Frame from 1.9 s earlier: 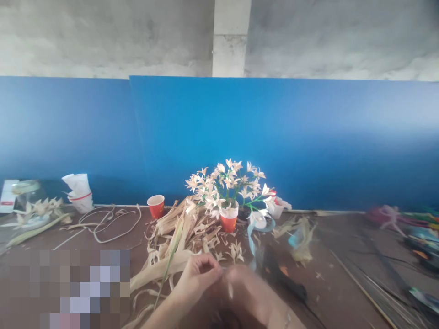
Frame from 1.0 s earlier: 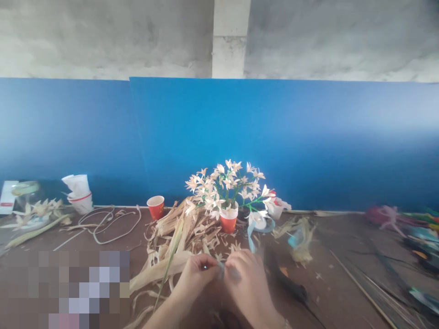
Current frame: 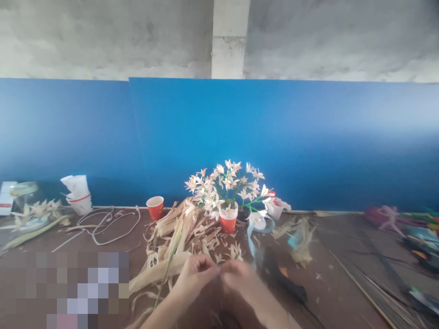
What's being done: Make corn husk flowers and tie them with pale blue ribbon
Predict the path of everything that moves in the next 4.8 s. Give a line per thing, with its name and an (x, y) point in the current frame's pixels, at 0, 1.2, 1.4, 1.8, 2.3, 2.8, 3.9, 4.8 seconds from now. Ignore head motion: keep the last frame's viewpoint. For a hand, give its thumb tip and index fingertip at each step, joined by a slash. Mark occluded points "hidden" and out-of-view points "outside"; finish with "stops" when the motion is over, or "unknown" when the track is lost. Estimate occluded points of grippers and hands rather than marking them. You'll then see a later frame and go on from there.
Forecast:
small corn husk flower on a stem: (225, 285) (230, 287) (229, 290) (220, 266) (226, 285) (230, 290) (220, 270) (221, 269)
right hand: (223, 278)/(220, 279) (224, 279)/(219, 286) (225, 280)/(218, 285) (226, 272)/(225, 278) (223, 273)/(223, 279) (224, 276)/(217, 282) (230, 269)/(227, 277) (227, 270)/(225, 280)

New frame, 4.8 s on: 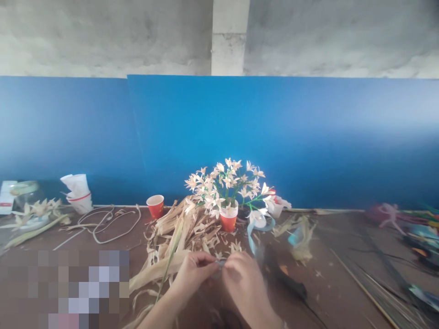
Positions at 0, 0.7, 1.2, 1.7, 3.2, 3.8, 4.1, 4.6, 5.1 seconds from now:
small corn husk flower on a stem: (221, 267) (225, 285) (221, 269) (225, 284) (215, 278) (216, 277) (219, 267) stops
right hand: (227, 268)/(225, 277) (219, 276)/(220, 280) (226, 266)/(224, 275) (221, 269)/(221, 278) (229, 266)/(225, 273) (230, 266)/(227, 274) (231, 266)/(227, 272) (230, 264)/(226, 271) (226, 265)/(226, 273)

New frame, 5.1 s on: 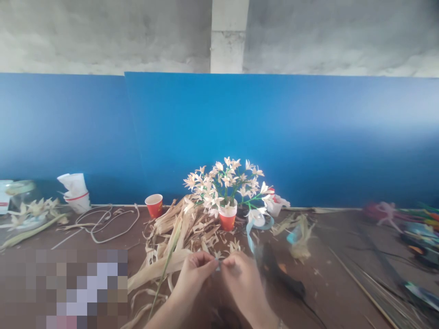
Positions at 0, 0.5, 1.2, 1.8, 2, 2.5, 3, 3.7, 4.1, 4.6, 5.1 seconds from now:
small corn husk flower on a stem: (219, 266) (228, 283) (217, 268) (217, 268) (219, 268) (218, 267) (217, 269) (217, 266) (222, 277) (216, 270) (215, 271)
left hand: (221, 259)/(215, 269) (219, 260)/(214, 269) (218, 260)/(214, 265) (218, 260)/(214, 269) (219, 260)/(215, 269) (219, 260)/(218, 261) (218, 264)/(214, 270) (219, 259)/(218, 258) (218, 259)/(215, 267) (218, 258)/(214, 269) (216, 262)/(212, 265)
right hand: (225, 264)/(225, 272) (222, 272)/(223, 276) (224, 265)/(222, 274) (219, 271)/(220, 273) (225, 267)/(222, 273) (222, 263)/(221, 271) (227, 263)/(223, 271) (220, 263)/(221, 271) (220, 268)/(219, 274) (227, 265)/(222, 270) (224, 264)/(219, 270)

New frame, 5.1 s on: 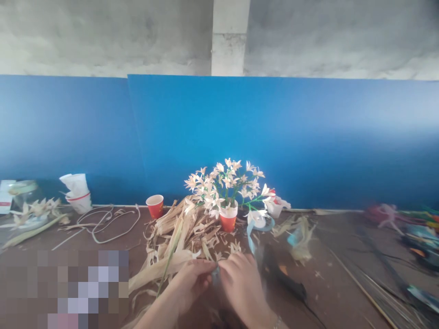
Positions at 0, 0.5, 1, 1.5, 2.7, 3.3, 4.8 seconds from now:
small corn husk flower on a stem: (215, 272) (217, 270) (219, 270) (218, 268) (219, 269) (231, 289) (218, 265)
right hand: (225, 265)/(219, 272) (221, 267)/(219, 274) (222, 271)/(219, 266) (227, 264)/(222, 272) (227, 265)/(223, 272) (221, 270)/(221, 283) (224, 265)/(220, 270)

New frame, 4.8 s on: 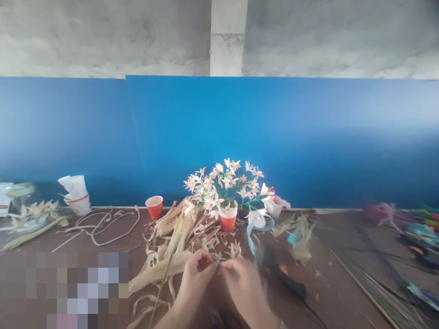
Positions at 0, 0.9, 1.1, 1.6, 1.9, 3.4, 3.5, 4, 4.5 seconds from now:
small corn husk flower on a stem: (219, 266) (222, 281) (225, 293) (223, 294) (217, 291) (218, 285) stops
left hand: (220, 263)/(213, 266) (219, 260)/(218, 270) (223, 268)/(219, 275) (224, 279)/(224, 277) (224, 276)/(223, 279) (223, 273)/(220, 275) (223, 274)/(219, 276) (224, 270)/(225, 276) (223, 267)/(221, 276)
right hand: (225, 266)/(221, 271) (230, 264)/(223, 258) (227, 268)/(215, 253) (226, 262)/(222, 272) (225, 261)/(221, 269) (226, 266)/(222, 272) (225, 266)/(221, 272) (226, 264)/(225, 273) (226, 266)/(226, 271)

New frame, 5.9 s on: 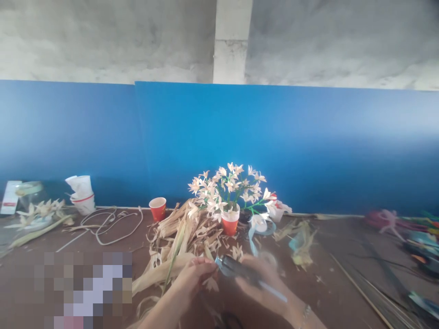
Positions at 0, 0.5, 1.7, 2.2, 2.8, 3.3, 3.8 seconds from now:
pale blue ribbon: (253, 248) (254, 249) (254, 249) (254, 250) (254, 249) (244, 274) (246, 276)
black hot glue gun: (244, 272) (244, 276) (245, 277) (245, 278) (245, 277) (286, 270) (274, 267)
left hand: (218, 264)/(215, 271) (219, 268)/(215, 273) (219, 268)/(217, 274) (219, 268)/(217, 273) (220, 269)/(217, 276) (223, 268)/(219, 281) (220, 265)/(218, 274)
right hand: (241, 280)/(242, 282) (238, 283)/(237, 286) (244, 287)/(240, 284) (245, 286)/(242, 287) (246, 286)/(243, 286) (272, 279)/(272, 286) (288, 285)/(272, 257)

